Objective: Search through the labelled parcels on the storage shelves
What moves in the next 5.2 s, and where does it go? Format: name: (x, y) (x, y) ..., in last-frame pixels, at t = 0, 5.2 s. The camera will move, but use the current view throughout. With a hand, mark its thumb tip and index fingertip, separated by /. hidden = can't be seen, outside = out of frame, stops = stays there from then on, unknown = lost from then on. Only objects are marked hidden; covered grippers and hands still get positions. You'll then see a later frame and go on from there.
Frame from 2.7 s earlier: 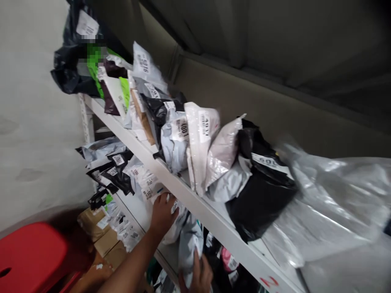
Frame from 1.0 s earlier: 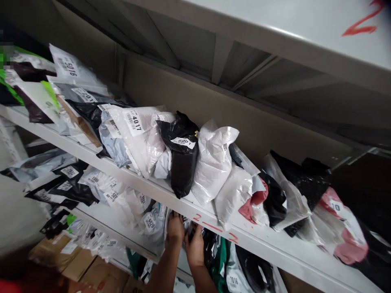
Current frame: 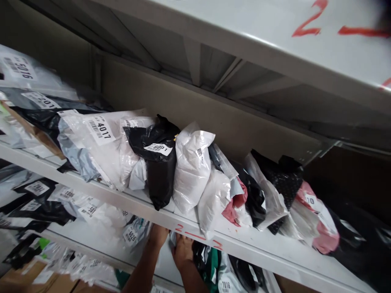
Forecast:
left hand: (168, 223)/(170, 219) (197, 274)/(192, 260)
right hand: (178, 246)/(177, 231) outside/(238, 291)

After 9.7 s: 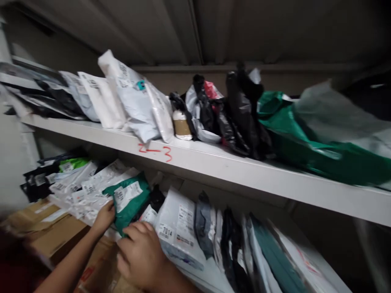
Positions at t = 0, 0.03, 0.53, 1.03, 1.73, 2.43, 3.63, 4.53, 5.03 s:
green parcel labelled 5019: (128, 199) (130, 198) (136, 198) (126, 202) (129, 202) (125, 198) stops
black parcel labelled 7001: (153, 207) (153, 207) (153, 207) (153, 207) (153, 207) (147, 211) (145, 219) (142, 210) (141, 213)
pale blue parcel labelled 7013: (183, 257) (183, 257) (183, 257) (183, 257) (183, 257) (183, 257) hidden (170, 241) (165, 236)
right hand: (114, 260)/(119, 250) (111, 250)/(116, 239) (146, 204)/(144, 203) (123, 231)/(131, 212) (138, 219)/(134, 206) (144, 221)/(142, 220) (154, 247)/(149, 239) (177, 251)/(177, 235) (179, 247)/(178, 241)

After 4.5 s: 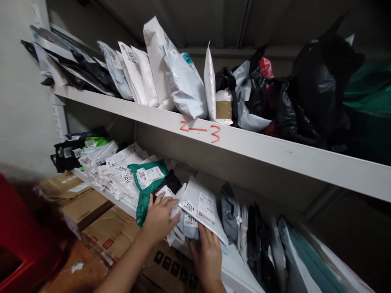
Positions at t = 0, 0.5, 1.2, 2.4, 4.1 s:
flat white parcel labelled 7014: (202, 207) (200, 204) (200, 204) (201, 201) (192, 202)
pale blue parcel labelled 7013: (191, 226) (189, 220) (197, 230) (200, 224) (182, 224)
dark grey crumpled parcel: (230, 213) (230, 213) (230, 213) (230, 213) (224, 207)
left hand: (178, 211)/(178, 200) (178, 224)/(176, 213) (179, 218)/(192, 210) (182, 226)/(191, 226) (227, 213)/(218, 201)
right hand: (197, 236)/(197, 221) (203, 233)/(201, 227) (210, 245)/(212, 219) (202, 236)/(205, 221) (317, 292)/(303, 269)

